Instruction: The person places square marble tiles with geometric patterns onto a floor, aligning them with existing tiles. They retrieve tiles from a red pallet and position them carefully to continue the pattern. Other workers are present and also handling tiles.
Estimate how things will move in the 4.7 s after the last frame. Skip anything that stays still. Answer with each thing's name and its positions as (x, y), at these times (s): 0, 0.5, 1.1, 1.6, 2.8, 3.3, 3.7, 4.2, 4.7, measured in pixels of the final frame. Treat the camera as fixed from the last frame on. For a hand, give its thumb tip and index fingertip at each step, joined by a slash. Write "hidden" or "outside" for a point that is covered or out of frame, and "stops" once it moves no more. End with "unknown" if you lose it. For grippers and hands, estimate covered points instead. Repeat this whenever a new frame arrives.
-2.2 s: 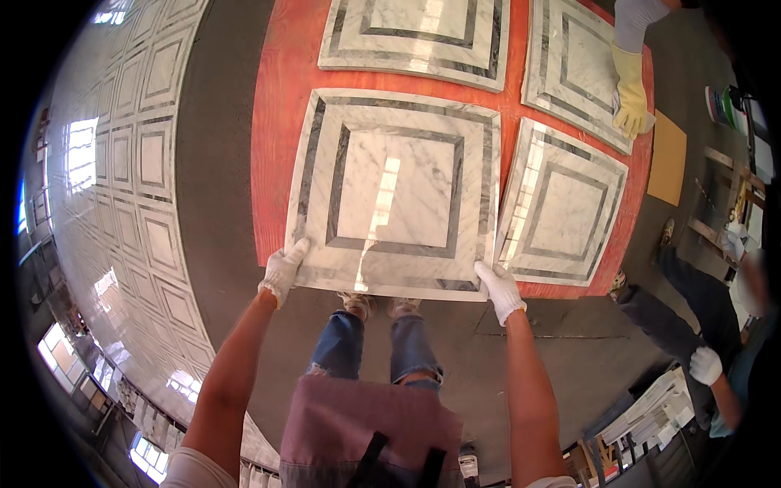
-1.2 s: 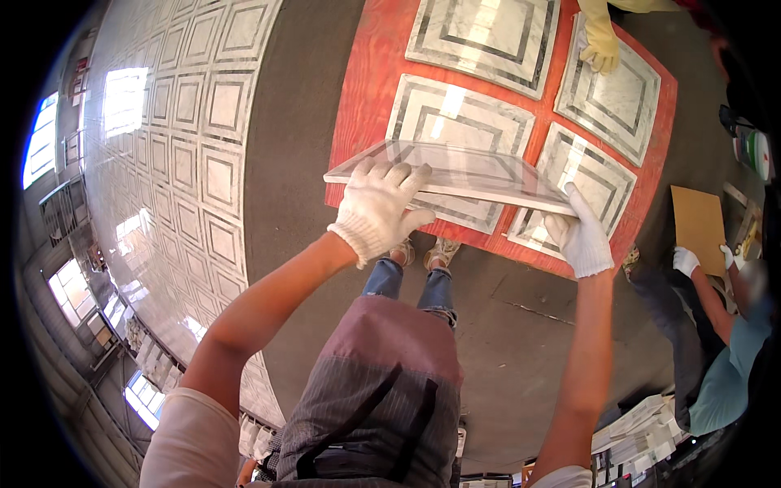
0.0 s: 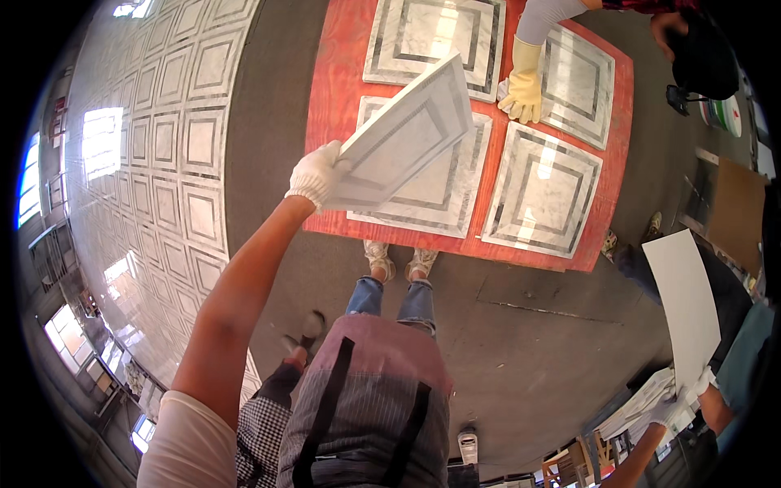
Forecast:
square marble tile with gray borders: (400, 140) (401, 156) (444, 187) (459, 200) (409, 258) (409, 258) (367, 296) (213, 410) (110, 373)
white foam separator sheet: (685, 305) (710, 286) hidden hidden hidden hidden hidden hidden hidden
left hand: (348, 164)/(338, 159) (370, 204)/(357, 199) (438, 253)/(425, 243) (421, 252)/(427, 251) (356, 262)/(355, 266) (355, 255)/(355, 256) (293, 315)/(295, 310) (194, 435)/(201, 420) (118, 403)/(122, 387)
right hand: (685, 388)/(684, 380) (670, 347)/(670, 338) (494, 148)/(500, 145) (557, 111)/(532, 133) (483, 277)/(485, 283) (475, 256)/(483, 258) (465, 290)/(472, 280) (251, 397)/(254, 324) (101, 359)/(96, 322)

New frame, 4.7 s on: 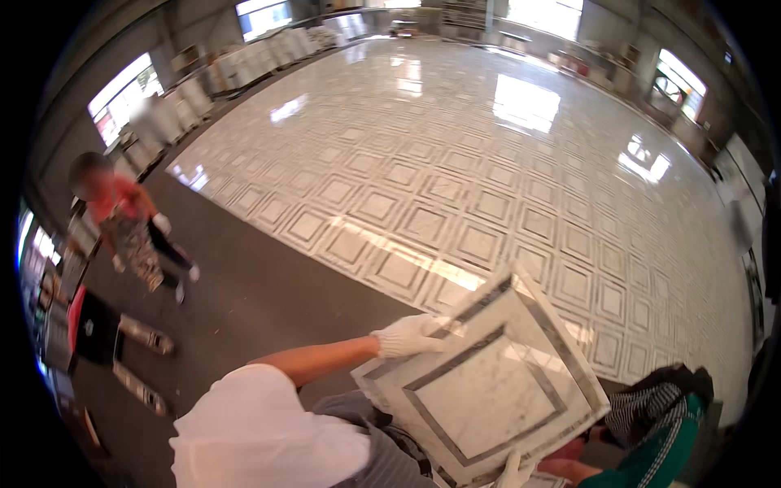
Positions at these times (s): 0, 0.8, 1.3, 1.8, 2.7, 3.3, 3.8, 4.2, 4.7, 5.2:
square marble tile with gray borders: (486, 393) (550, 330) (612, 316) (629, 310) (630, 313) (629, 317) (631, 309) (630, 302) (629, 302) (614, 320)
left hand: (443, 346)/(440, 334) (493, 280)/(491, 278) (580, 272)/(564, 268) (602, 257)/(594, 258) (618, 262)/(609, 264) (619, 264)/(609, 268) (616, 262)/(605, 267) (616, 254)/(605, 258) (620, 251)/(609, 255) (614, 269)/(603, 271)
right hand: (517, 449)/(529, 442) (586, 381)/(585, 392) (632, 360)/(629, 368) (646, 357)/(643, 367) (647, 360)/(637, 368) (646, 367)/(636, 373) (655, 351)/(645, 362) (653, 347)/(642, 355) (647, 346)/(634, 357) (623, 362)/(608, 376)

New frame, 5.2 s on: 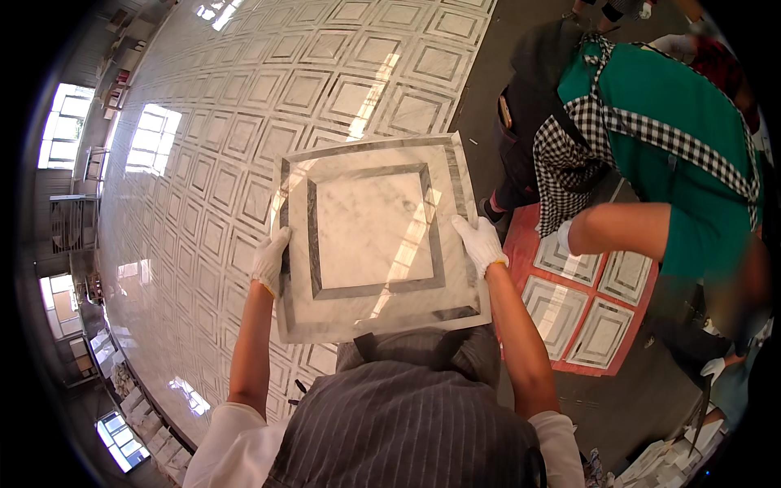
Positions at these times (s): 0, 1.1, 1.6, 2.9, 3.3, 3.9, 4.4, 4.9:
square marble tile with gray borders: (373, 231) (531, 262) (542, 261) (589, 240) (604, 174) (528, 50) (506, 14) outside
left hand: (286, 229)/(292, 236) (478, 217)/(468, 218) (511, 191)/(502, 191) (573, 164)/(568, 165) (562, 96)/(557, 97) (436, 14)/(440, 15) outside outside
right hand: (454, 217)/(470, 228) (582, 301)/(575, 303) (568, 321)/(561, 322) (593, 305)/(587, 308) (625, 254)/(622, 255) (602, 106)/(604, 118) (579, 48)/(582, 61) (589, 0)/(591, 11)

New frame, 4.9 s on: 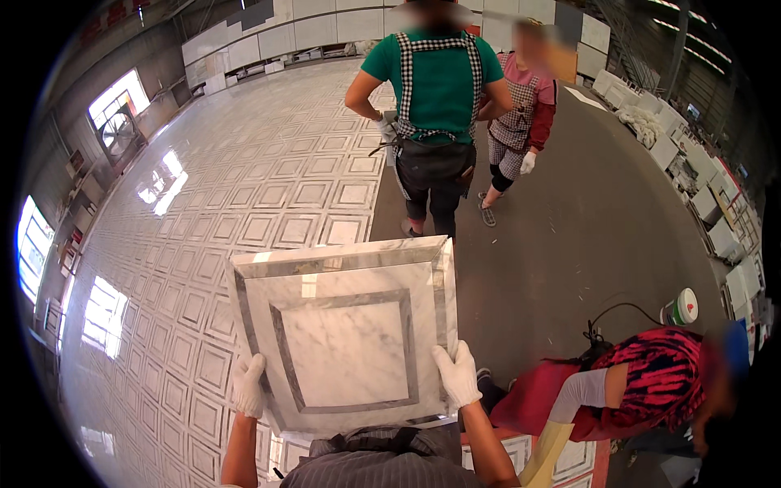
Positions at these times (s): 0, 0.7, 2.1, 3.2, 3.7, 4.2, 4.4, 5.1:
square marble tile with gray borders: (345, 350) (391, 202) (420, 94) (429, 69) (428, 58) (428, 53) (424, 54) (410, 64)
left hand: (261, 358)/(265, 349) (326, 195)/(328, 198) (386, 89)/(385, 93) (406, 65)/(404, 69) (410, 54)/(409, 58) (414, 48)/(412, 52) (412, 50)/(410, 54) (399, 64)/(400, 68)
right hand: (435, 349)/(444, 350) (454, 214)/(457, 221) (453, 99)/(456, 105) (451, 70)/(453, 74) (449, 59)/(450, 62) (443, 55)/(444, 57) (438, 54)/(439, 57) (420, 60)/(422, 63)

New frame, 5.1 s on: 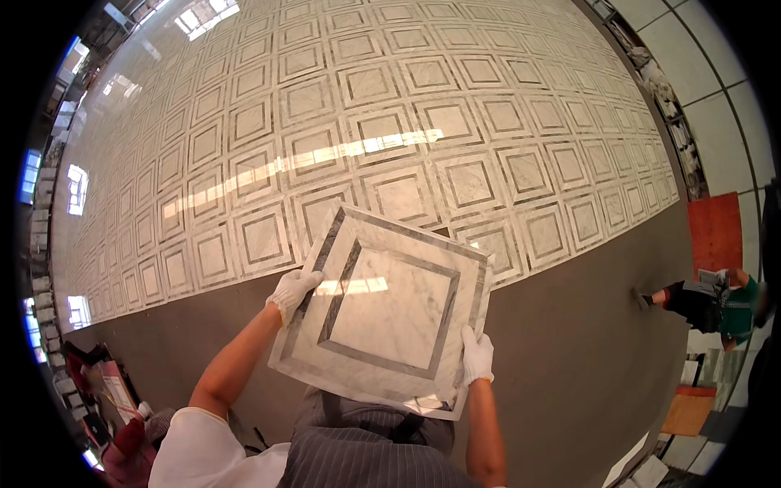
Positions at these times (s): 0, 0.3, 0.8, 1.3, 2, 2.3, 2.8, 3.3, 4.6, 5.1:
square marble tile with gray borders: (390, 305) (412, 310) (426, 295) (421, 267) (418, 277) (417, 277) (419, 273) (420, 273) (421, 272) (418, 257)
left hand: (321, 276)/(320, 280) (347, 301)/(349, 308) (377, 300)/(379, 307) (380, 274)/(382, 281) (380, 280)/(382, 287) (380, 281)/(380, 289) (381, 276)/(382, 284) (382, 278)/(383, 285) (384, 277)/(386, 285) (374, 285)/(385, 288)
right hand: (465, 328)/(469, 333) (475, 305)/(483, 313) (473, 276)/(482, 284) (458, 248)/(466, 255) (454, 264)/(460, 268) (454, 263)/(462, 268) (457, 258)/(464, 264) (457, 258)/(464, 264) (476, 271)/(470, 280) (483, 262)/(474, 265)

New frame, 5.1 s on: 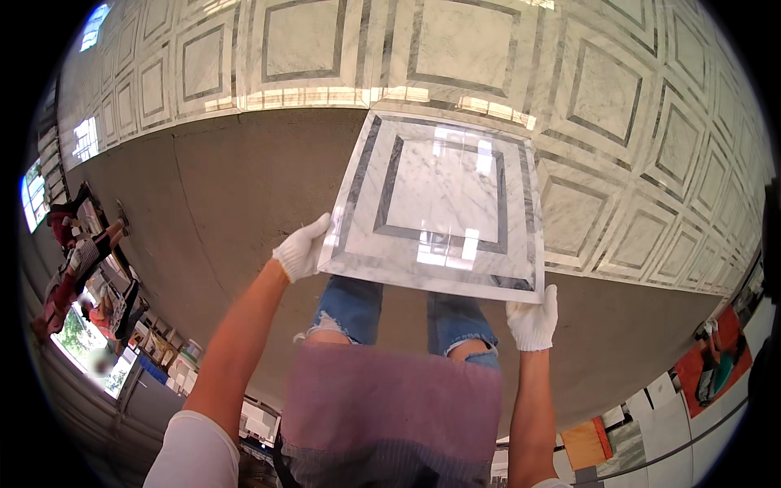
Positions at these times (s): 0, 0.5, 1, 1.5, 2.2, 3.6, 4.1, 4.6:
left hand: (327, 213)/(351, 218) (329, 224)/(342, 215) (341, 228)/(354, 220) (359, 238)/(364, 236) (366, 198)/(353, 201) (382, 243)/(367, 220) stops
right hand: (556, 284)/(538, 265) (528, 271)/(530, 254) (523, 261)/(516, 258) (481, 256)/(477, 251) (475, 235)/(478, 243) (493, 243)/(497, 254) (473, 247)/(466, 252) (475, 244)/(466, 249)

